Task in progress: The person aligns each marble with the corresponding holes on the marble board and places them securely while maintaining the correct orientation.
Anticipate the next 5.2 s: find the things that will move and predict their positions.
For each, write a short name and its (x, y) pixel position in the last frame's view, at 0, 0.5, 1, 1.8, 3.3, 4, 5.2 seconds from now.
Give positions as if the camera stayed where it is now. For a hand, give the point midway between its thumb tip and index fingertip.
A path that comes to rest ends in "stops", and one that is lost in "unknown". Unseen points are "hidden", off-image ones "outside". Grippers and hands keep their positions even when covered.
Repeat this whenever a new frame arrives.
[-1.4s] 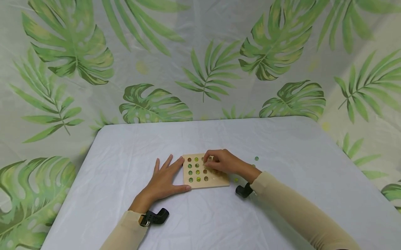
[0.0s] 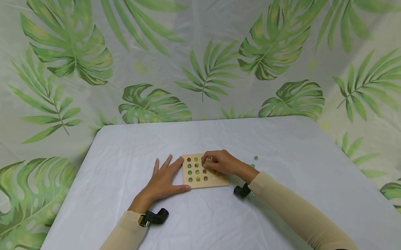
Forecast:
green glass marble: hidden hidden hidden hidden (238, 169) (237, 169) (220, 164)
right hand: (206, 164) (207, 163) (218, 159) (229, 165) (239, 170) (238, 169) (223, 164)

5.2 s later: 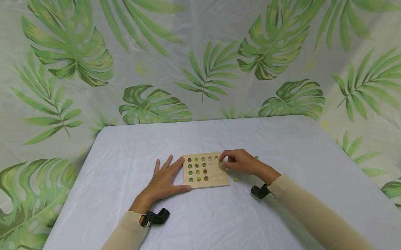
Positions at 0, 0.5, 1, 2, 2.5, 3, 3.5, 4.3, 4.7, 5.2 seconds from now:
green glass marble: (221, 164) (214, 163) (210, 164) stops
right hand: (223, 164) (217, 163) (212, 163) (213, 163) (213, 164) (215, 163) (226, 160) (245, 159) (252, 162) (253, 166)

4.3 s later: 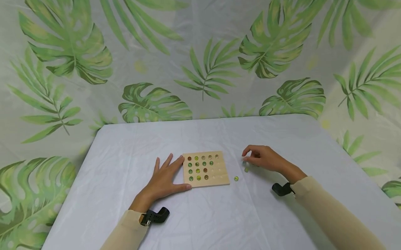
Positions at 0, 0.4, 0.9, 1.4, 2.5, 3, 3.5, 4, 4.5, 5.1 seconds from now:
green glass marble: hidden (253, 164) (253, 164) (253, 164) (253, 164) (253, 161) (250, 158) (239, 157) (228, 158) (218, 159)
right hand: (245, 158) (252, 161) (254, 165) (254, 165) (255, 164) (254, 163) (252, 160) (241, 157) (230, 159) (221, 160)

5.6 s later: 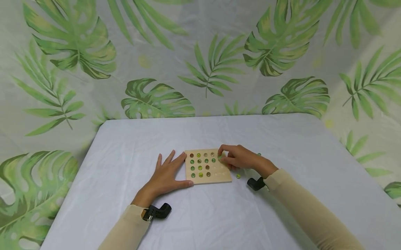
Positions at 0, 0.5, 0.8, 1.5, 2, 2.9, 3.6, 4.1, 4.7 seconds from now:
right hand: (222, 158) (222, 159) (222, 159) (227, 159) (236, 164) (241, 175) (240, 177) (241, 177) (239, 174)

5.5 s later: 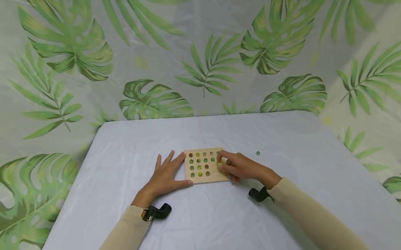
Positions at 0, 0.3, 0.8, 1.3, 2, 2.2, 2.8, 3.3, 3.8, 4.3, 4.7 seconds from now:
right hand: (221, 167) (218, 166) (216, 166) (216, 167) (216, 166) (216, 166) (223, 166) (235, 167) (246, 169) (250, 169) (250, 169)

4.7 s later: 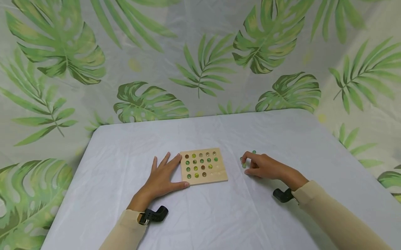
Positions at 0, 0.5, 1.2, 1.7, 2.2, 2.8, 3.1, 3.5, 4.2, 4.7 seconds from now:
yellow-green glass marble: (244, 165) (244, 165) (244, 166) (243, 166) (231, 164) (221, 165) (218, 164) stops
right hand: (246, 168) (246, 168) (247, 167) (245, 167) (233, 166) (223, 166) (220, 166) (220, 165) unknown

